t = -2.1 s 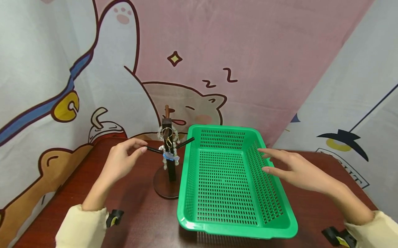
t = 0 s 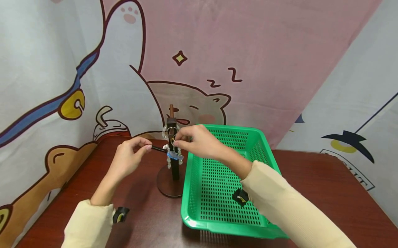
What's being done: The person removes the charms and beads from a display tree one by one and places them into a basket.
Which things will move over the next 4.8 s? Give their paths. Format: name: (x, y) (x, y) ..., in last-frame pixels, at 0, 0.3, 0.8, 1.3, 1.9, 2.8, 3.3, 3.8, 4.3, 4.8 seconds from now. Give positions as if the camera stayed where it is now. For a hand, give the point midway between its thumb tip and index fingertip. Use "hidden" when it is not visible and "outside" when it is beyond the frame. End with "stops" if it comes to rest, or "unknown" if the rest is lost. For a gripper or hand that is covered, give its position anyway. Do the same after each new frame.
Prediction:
blue charm on gold key ring: (173, 146) (174, 146) (177, 148) (176, 151) (179, 151) (207, 148) (213, 157) (215, 166) (212, 176) (212, 176)
right hand: (178, 145) (180, 144) (184, 147) (185, 152) (188, 152) (215, 144) (221, 152) (222, 161) (221, 162) (219, 160)

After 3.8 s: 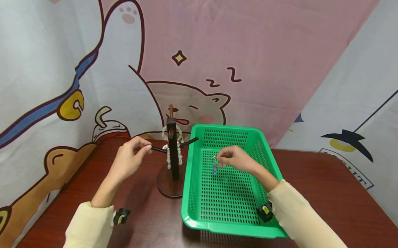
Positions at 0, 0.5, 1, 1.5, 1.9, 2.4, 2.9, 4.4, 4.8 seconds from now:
blue charm on gold key ring: (215, 166) (213, 176) stops
pale translucent bead bracelet: (179, 154) (179, 154) (179, 154) (179, 154) (179, 154) (179, 154) (179, 152) (188, 149) (194, 147)
right hand: (222, 161) (221, 162) (219, 160) (209, 159) (194, 162) (184, 162) (183, 162) (196, 152) (202, 148)

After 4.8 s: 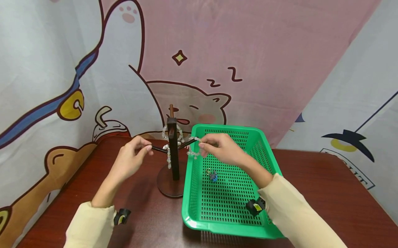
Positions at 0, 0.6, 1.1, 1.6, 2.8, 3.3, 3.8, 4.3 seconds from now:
pale translucent bead bracelet: (194, 147) (204, 146) (209, 154) (210, 163) (207, 171) stops
left hand: (154, 148) (154, 147) (155, 147) (154, 147) (154, 147) (154, 146) (151, 142) (164, 141)
right hand: (203, 149) (213, 148) (217, 155) (219, 159) (199, 140) (200, 143) (201, 147) (201, 150)

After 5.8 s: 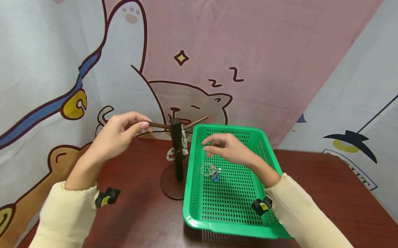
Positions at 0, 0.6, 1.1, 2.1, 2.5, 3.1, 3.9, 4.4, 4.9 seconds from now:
clear bead bracelet: (183, 139) (183, 139) (183, 140) (185, 140) (191, 136) (205, 128) (220, 136) (222, 152) (223, 162)
right hand: (207, 148) (194, 149) (186, 149) (191, 141) (197, 137) (211, 130) (226, 137) (228, 152) (227, 159)

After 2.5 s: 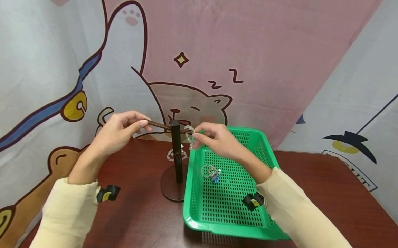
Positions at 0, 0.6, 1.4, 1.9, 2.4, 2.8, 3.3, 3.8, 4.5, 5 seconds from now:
clear bead bracelet: (191, 137) (205, 129) (219, 137) (222, 153) (223, 163) (221, 173) stops
left hand: (153, 122) (154, 123) (153, 122) (152, 123) (153, 123) (153, 122) (153, 123) (154, 122) (161, 133) (179, 159)
right hand: (197, 138) (211, 131) (226, 139) (228, 153) (227, 160) (225, 153) (215, 134) (211, 126) stops

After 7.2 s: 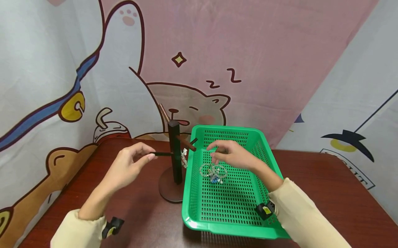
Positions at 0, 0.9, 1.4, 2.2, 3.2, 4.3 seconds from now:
bead bracelet with white charm: (184, 158) (184, 158) (184, 160) (186, 151) (213, 152) (208, 182)
right hand: (213, 154) (193, 165) (187, 165) (194, 155) (221, 155) (248, 144)

